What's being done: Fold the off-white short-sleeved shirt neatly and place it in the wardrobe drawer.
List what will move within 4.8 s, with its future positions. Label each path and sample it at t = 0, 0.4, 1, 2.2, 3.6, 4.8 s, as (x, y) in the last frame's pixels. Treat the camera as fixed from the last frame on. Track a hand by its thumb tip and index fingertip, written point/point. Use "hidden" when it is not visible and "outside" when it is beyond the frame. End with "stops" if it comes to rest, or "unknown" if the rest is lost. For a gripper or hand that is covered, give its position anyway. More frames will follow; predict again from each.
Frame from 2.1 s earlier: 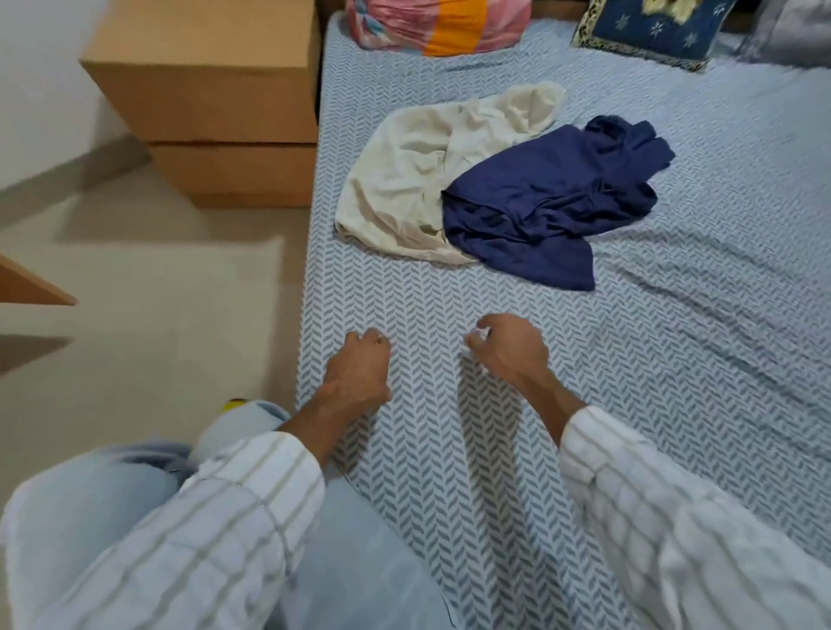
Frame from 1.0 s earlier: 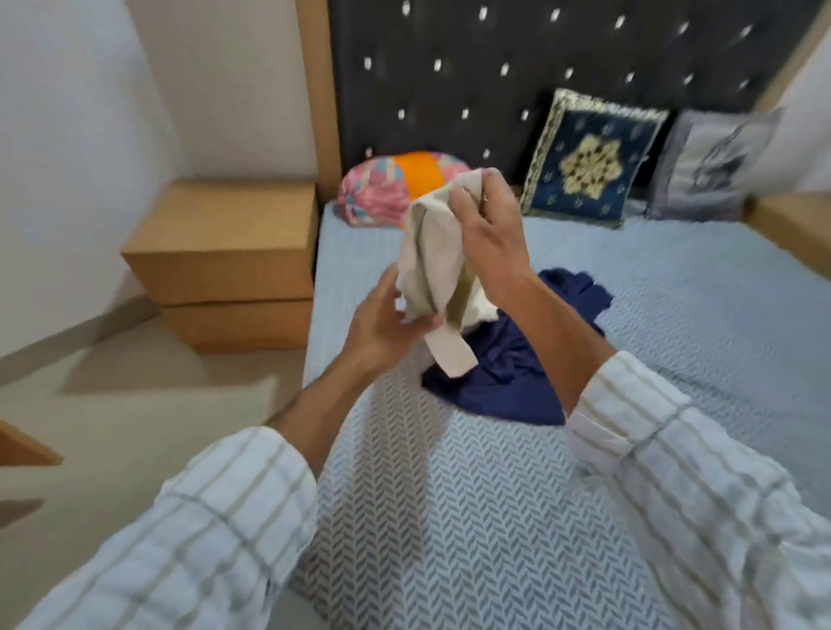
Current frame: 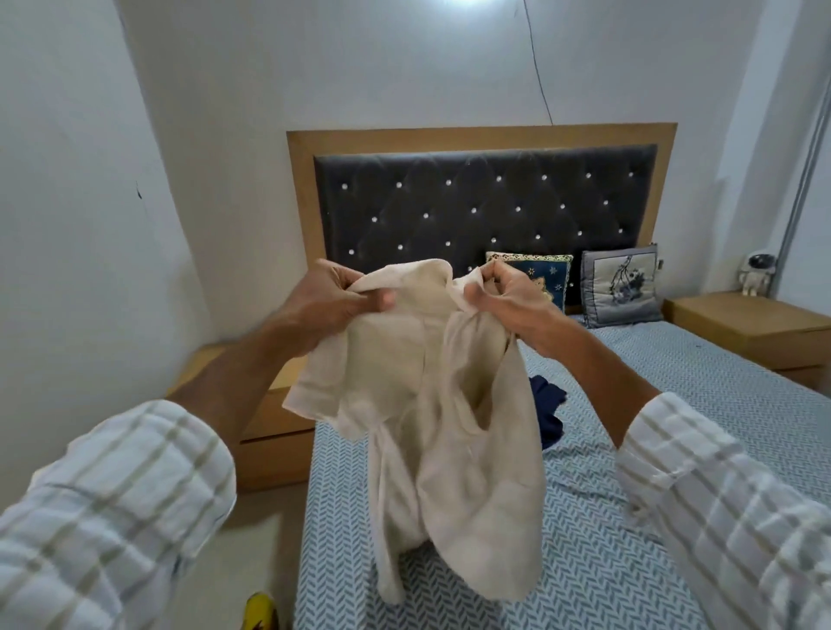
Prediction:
off-white short-sleeved shirt: (435, 409) (417, 416) (462, 492) (500, 528) (618, 377) (607, 622)
left hand: (398, 290)/(391, 297) (335, 265)/(343, 277) (313, 462)/(339, 449) (415, 447)/(418, 449) (532, 322)/(545, 316) outside
right hand: (449, 287)/(467, 291) (499, 369)/(498, 372) (493, 385)/(493, 406) (604, 453)/(610, 480) (780, 338)/(768, 356) outside

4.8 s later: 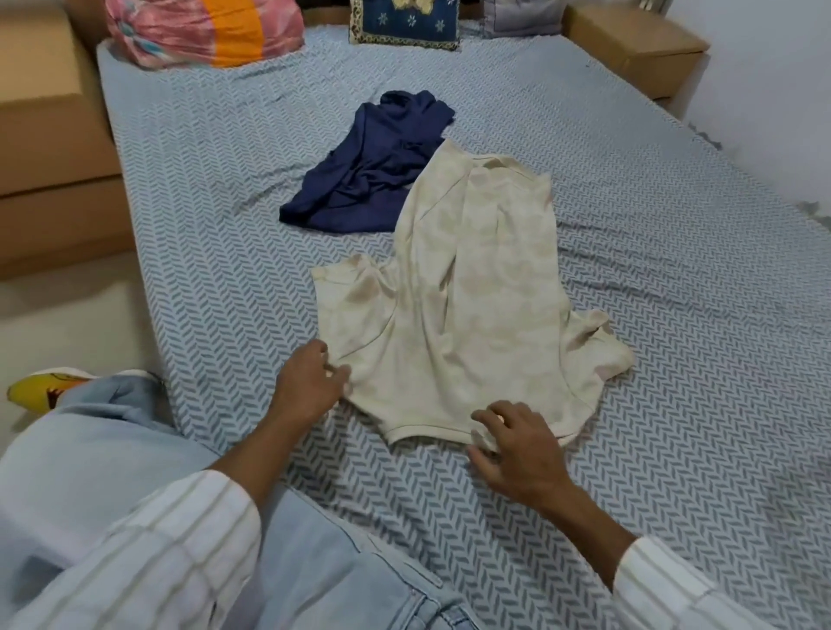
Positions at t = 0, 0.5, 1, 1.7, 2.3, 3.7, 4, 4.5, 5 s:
off-white short-sleeved shirt: (478, 305) (458, 305) (450, 274) (428, 255) (431, 294) (449, 305) (450, 310) (456, 315) (458, 317)
left hand: (348, 368)/(327, 357) (307, 363)/(300, 376) (334, 350)/(308, 361) (321, 400)/(319, 408) (317, 360)/(306, 379) (486, 409)/(483, 387) (508, 445)/(516, 425) (523, 456)/(539, 440) (531, 485)/(534, 464)
right hand: (476, 447)/(480, 421) (380, 446)/(382, 442) (322, 265)/(323, 263) (256, 291)/(246, 280) (341, 267)/(342, 259) (618, 378)/(625, 371) (605, 361)/(611, 366) (630, 379)/(654, 363) (650, 369)/(650, 376)

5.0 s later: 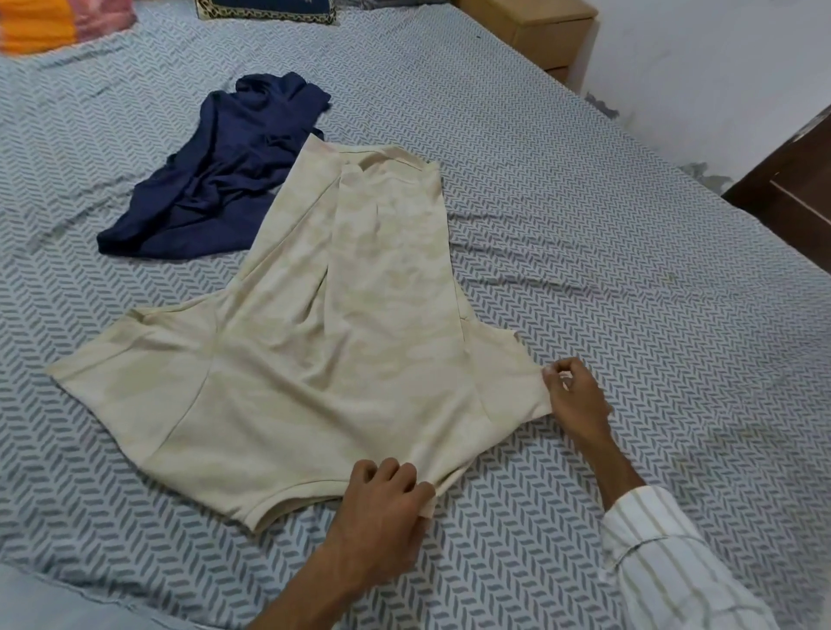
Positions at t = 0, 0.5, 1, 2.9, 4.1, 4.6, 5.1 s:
off-white short-sleeved shirt: (335, 344) (335, 337) (355, 311) (356, 291) (364, 292) (373, 288) (382, 283)
left hand: (424, 535)/(428, 508) (437, 481)/(435, 465) (420, 319)/(423, 318) (301, 145)/(285, 132) (424, 165)/(404, 172) (433, 143)/(414, 136) (442, 150)/(445, 136)
right hand: (549, 369)/(550, 376) (471, 323)/(472, 322) (478, 314)/(483, 320) (477, 314)/(478, 323) (471, 311)/(476, 324) (483, 313)/(483, 322) (490, 314)/(490, 321)

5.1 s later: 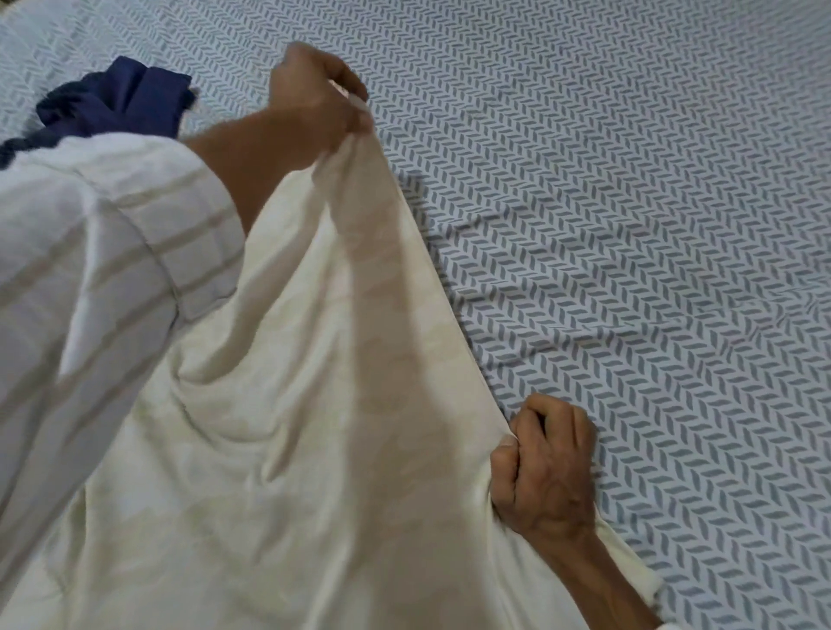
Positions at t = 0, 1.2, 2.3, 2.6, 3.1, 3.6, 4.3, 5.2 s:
off-white short-sleeved shirt: (312, 435) (317, 486) (218, 450) (200, 453) (234, 437) (236, 427) (254, 436) (260, 427)
left hand: (366, 130)/(366, 101) (255, 453)/(244, 412) (87, 534)/(40, 551) (44, 520)/(21, 544) (80, 503)/(53, 534) (81, 507)/(80, 526) (83, 511)/(77, 528) (80, 514)/(81, 523)
right hand: (516, 431)/(520, 431) (509, 442)/(505, 418) (57, 229)/(51, 218) outside/(11, 195) (23, 216)/(41, 208) (141, 204)/(136, 191) (188, 188)/(201, 176) (246, 183)/(279, 182)

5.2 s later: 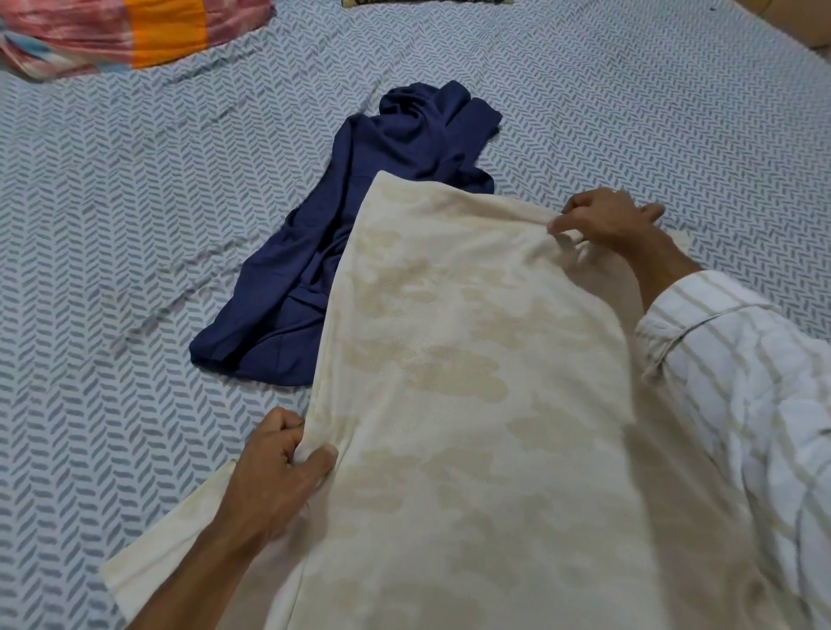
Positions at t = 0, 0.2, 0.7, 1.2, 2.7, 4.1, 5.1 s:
off-white short-sleeved shirt: (500, 442) (498, 446) (502, 448) (519, 473) (456, 619) (508, 600) (510, 574)
left hand: (329, 448)/(325, 456) (330, 450)/(327, 461) (331, 447)/(327, 459) (331, 455)/(317, 459) outside outside outside
right hand: (547, 225)/(565, 232) (587, 217)/(578, 215) (578, 212)/(600, 216) (380, 428)/(365, 382) outside outside outside

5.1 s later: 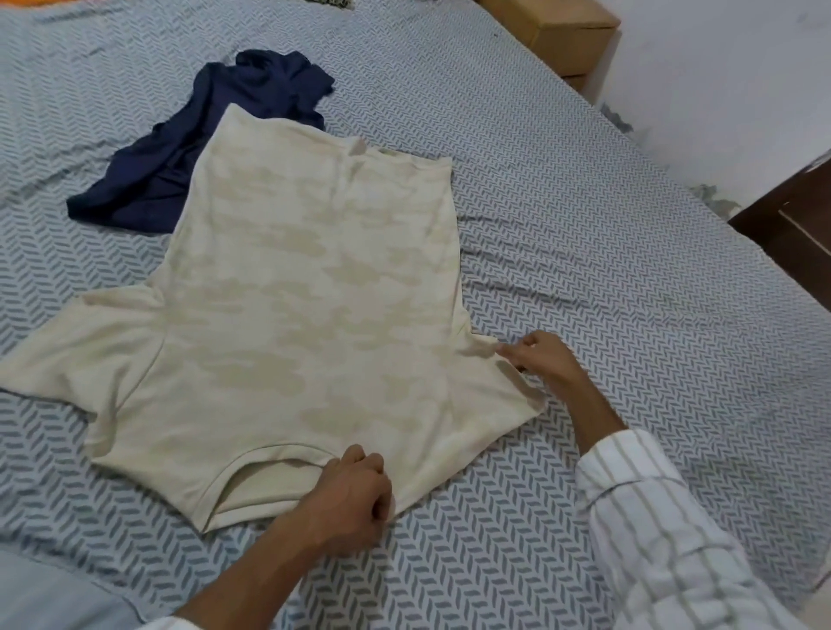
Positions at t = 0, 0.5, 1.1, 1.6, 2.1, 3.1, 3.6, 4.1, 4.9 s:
off-white short-sleeved shirt: (312, 318) (322, 316) (308, 308) (276, 260) (317, 293) (329, 260) (361, 256) (360, 264) (356, 257)
left hand: (378, 515)/(382, 513) (381, 514)/(385, 505) (64, 371)/(24, 389) (161, 384)/(158, 376) (151, 249)/(152, 248) (209, 125)/(204, 114) (282, 88)/(271, 66) (243, 106)/(250, 106) (326, 106)/(320, 97)
right hand: (492, 346)/(514, 358) (490, 334)/(497, 346) (193, 312)/(190, 307) (116, 262)/(168, 289) (205, 289)/(223, 292) (236, 266)/(255, 281) (298, 299)/(320, 310) stops

